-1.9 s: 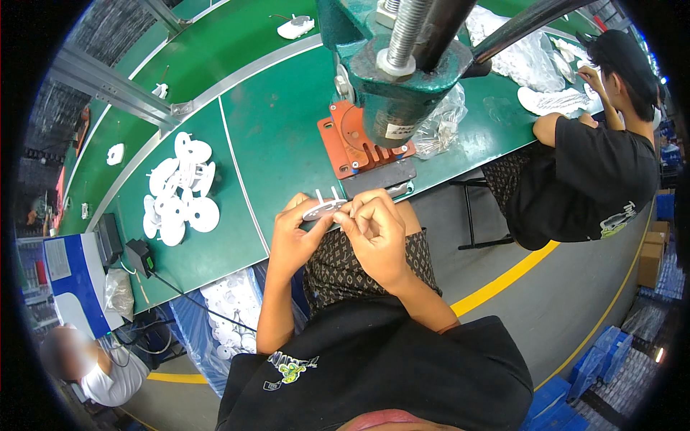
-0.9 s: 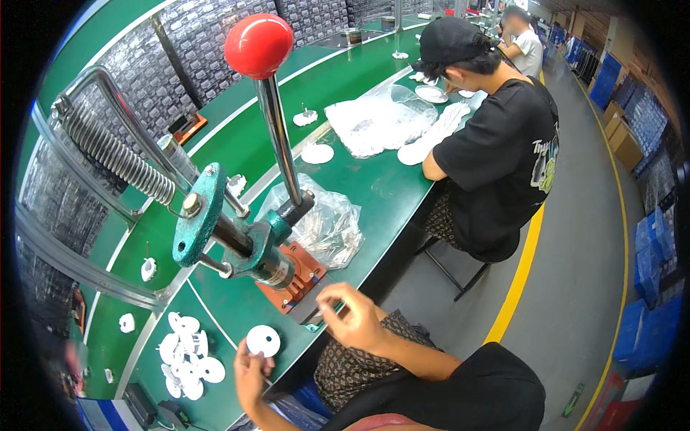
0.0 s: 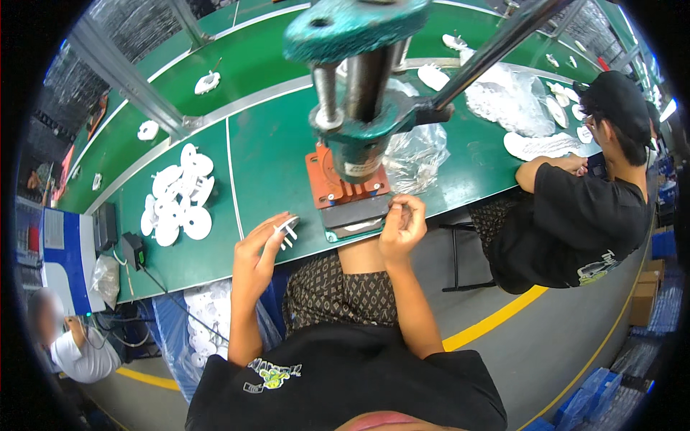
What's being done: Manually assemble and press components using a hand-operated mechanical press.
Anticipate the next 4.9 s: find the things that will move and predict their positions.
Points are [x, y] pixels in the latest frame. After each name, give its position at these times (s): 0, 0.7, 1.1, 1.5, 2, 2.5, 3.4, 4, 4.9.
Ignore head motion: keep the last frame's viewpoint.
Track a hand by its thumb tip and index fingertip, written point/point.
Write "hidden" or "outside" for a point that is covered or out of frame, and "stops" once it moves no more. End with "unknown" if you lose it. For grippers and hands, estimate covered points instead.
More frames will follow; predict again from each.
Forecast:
white plastic disc with pegs: [285, 227] [356, 160] [355, 160] [357, 159] [363, 162] [350, 274] [434, 81] stops
white plastic disc with pegs: [203, 191] [203, 191] [203, 191] [203, 191] [203, 191] [203, 191] [222, 186] [237, 178] [286, 212]
press lever with red knob: [498, 45] [498, 45] [535, 101] [507, 190] [475, 68] stops
left hand: [285, 235]/[291, 220] [379, 192]/[367, 163] [373, 192]/[365, 155] [365, 188]/[357, 143] [365, 185]/[359, 143] [361, 286]/[354, 252] [231, 196]/[226, 180] [241, 190]/[234, 173] [301, 221]/[281, 187]
right hand: [396, 203]/[398, 198] [478, 182]/[497, 167] unknown

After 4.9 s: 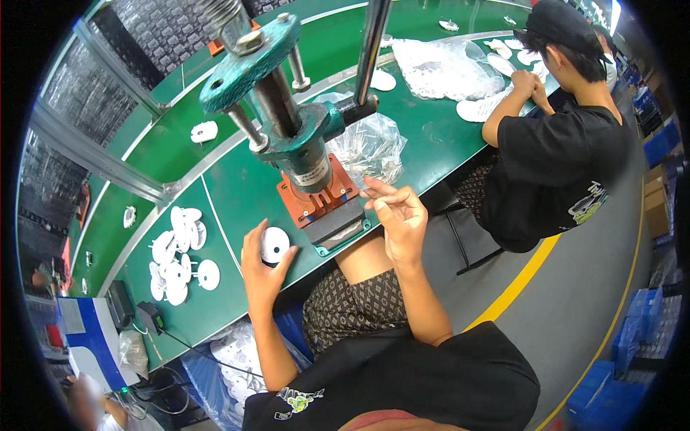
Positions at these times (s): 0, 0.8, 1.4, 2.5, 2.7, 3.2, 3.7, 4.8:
white plastic disc with pegs: [274, 245] [288, 246] [296, 250] [280, 243] [280, 246] [318, 189] [320, 180] [320, 188]
press lever with red knob: [373, 43] [373, 43] [373, 43] [373, 43] [373, 43] [373, 43] [457, 28] [367, 50]
small metal pin: [365, 191] [311, 264] [311, 264] hidden hidden hidden hidden hidden
left hand: [290, 248]/[263, 224] [306, 254]/[284, 221] [312, 261]/[287, 227] [296, 254]/[271, 222] [292, 263]/[276, 239] [336, 206]/[310, 176] [342, 197]/[314, 170] [333, 209]/[309, 171]
right hand: [373, 203]/[379, 202] [307, 269]/[321, 258] [312, 272]/[329, 268] [304, 269]/[310, 241] [360, 254]/[369, 237] [378, 239]/[393, 220] outside [376, 259]/[379, 252]

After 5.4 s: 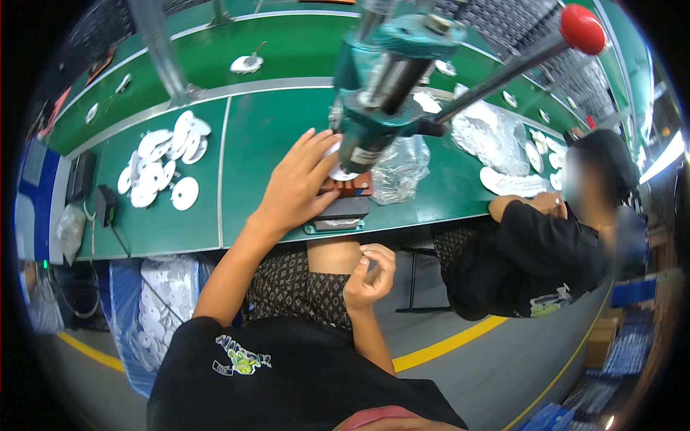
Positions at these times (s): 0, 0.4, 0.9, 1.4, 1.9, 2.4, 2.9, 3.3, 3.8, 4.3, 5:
white plastic disc with pegs: [341, 162] [331, 266] [445, 115] [431, 112] [450, 121] stops
white plastic disc with pegs: [184, 193] [184, 193] [214, 189] [217, 182] [230, 189] [257, 205] [260, 205] [272, 218] [282, 231] [281, 229] [261, 203]
small metal pin: hidden hidden hidden hidden hidden [394, 160] [402, 172] [371, 211] [295, 231] [294, 225] hidden
left hand: [333, 186]/[339, 151] [335, 288]/[334, 262] [209, 208]/[203, 192] [198, 204]/[193, 194] [234, 192]/[234, 177] [275, 203]/[255, 164] [276, 213]/[256, 178] [282, 232]/[274, 198] [288, 244]/[286, 211] [288, 242]/[285, 210] [259, 225]/[272, 187]
right hand: [365, 256]/[370, 251] [308, 276]/[334, 262] [435, 115]/[452, 111] [422, 116]/[436, 114] [385, 165]/[397, 155] [387, 162]/[393, 158] [400, 176]/[404, 176] [380, 217]/[382, 214] [295, 233]/[303, 231] [296, 233]/[303, 229] [304, 242]/[309, 227]

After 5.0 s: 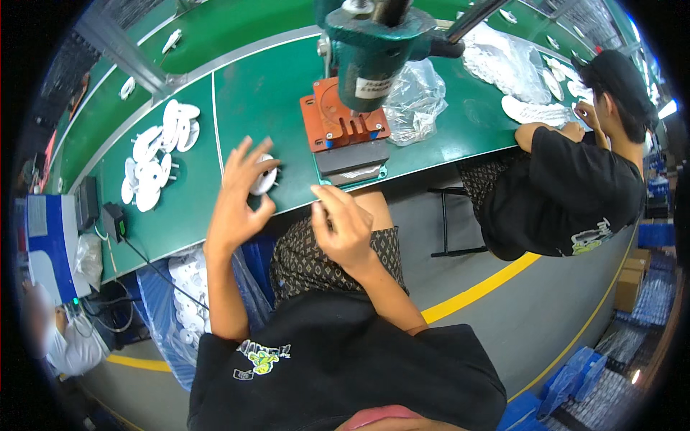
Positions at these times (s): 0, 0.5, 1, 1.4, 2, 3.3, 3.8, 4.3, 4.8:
white plastic disc with pegs: [262, 173] [283, 158] [345, 105] [351, 112] [346, 100] [443, 48] [456, 48] stops
white plastic disc with pegs: [164, 169] [164, 169] [164, 169] [164, 169] [164, 169] [164, 174] [165, 173] [234, 181] [272, 172]
press lever with red knob: [477, 15] [477, 15] [477, 15] outside [539, 82] outside stops
left hand: [266, 197]/[269, 153] [271, 172]/[272, 156] [358, 155]/[344, 112] [371, 137]/[355, 85] [351, 130]/[344, 83] [167, 179]/[165, 167] [167, 177]/[164, 166] [226, 193]/[227, 181] [268, 190]/[270, 172]
right hand: [317, 204]/[318, 186] [374, 231]/[371, 228] [374, 226]/[371, 221] unknown

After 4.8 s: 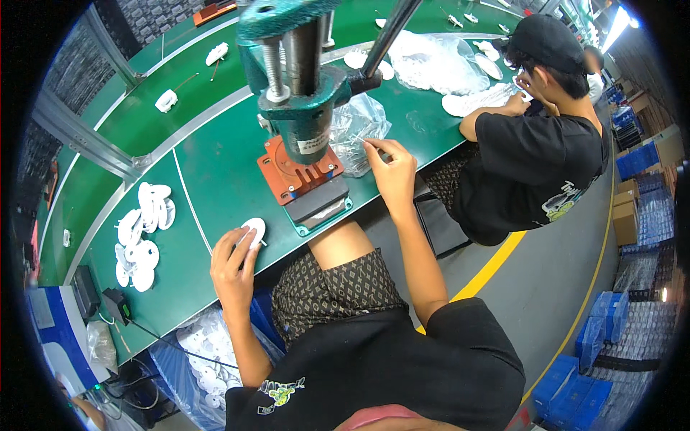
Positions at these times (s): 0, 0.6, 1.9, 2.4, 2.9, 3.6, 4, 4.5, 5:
white plastic disc with pegs: [252, 233] [261, 236] [263, 240] [297, 159] [309, 156] [303, 153] [304, 234] [408, 103] [385, 74]
press lever with red knob: [391, 32] [391, 32] [391, 32] [391, 32] [414, 21] [457, 95] [398, 18] stops
small metal pin: [361, 140] [374, 199] [263, 239] hidden hidden hidden hidden hidden hidden
left hand: [253, 249]/[250, 233] [267, 253]/[262, 236] [271, 257]/[252, 229] [318, 193]/[306, 170] [326, 178]/[303, 138] [314, 177]/[304, 142] [320, 238]/[312, 217] [152, 215]/[143, 198] [153, 217]/[148, 203]
right hand: [368, 147]/[370, 140] [365, 203]/[371, 199] [275, 263]/[269, 239] [333, 289]/[331, 281] unknown

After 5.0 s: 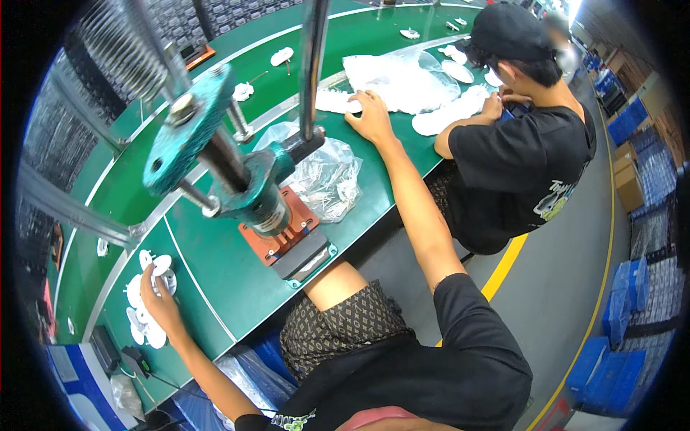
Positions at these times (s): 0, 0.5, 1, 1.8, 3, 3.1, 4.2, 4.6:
white plastic disc with pegs: [161, 266] [166, 270] [257, 271] [269, 278] [275, 284] [275, 283] [281, 208] [278, 209]
press lever with red knob: [313, 59] [313, 59] [313, 59] [313, 59] [313, 59] [313, 59] [313, 59] [391, 65]
small metal pin: hidden hidden hidden [343, 345] [278, 289] [278, 289] hidden hidden
left hand: [157, 278]/[150, 266] [167, 282]/[158, 270] [261, 288]/[241, 273] [277, 293]/[255, 272] [286, 295]/[263, 285] [285, 295]/[263, 284] [308, 230]/[287, 215] [305, 228]/[282, 205]
right hand: [347, 115]/[351, 101] [366, 121]/[371, 120] [310, 176]/[312, 172] [342, 341]/[341, 334] [285, 289]/[281, 282] [285, 290]/[281, 282] [370, 199]/[424, 140] outside

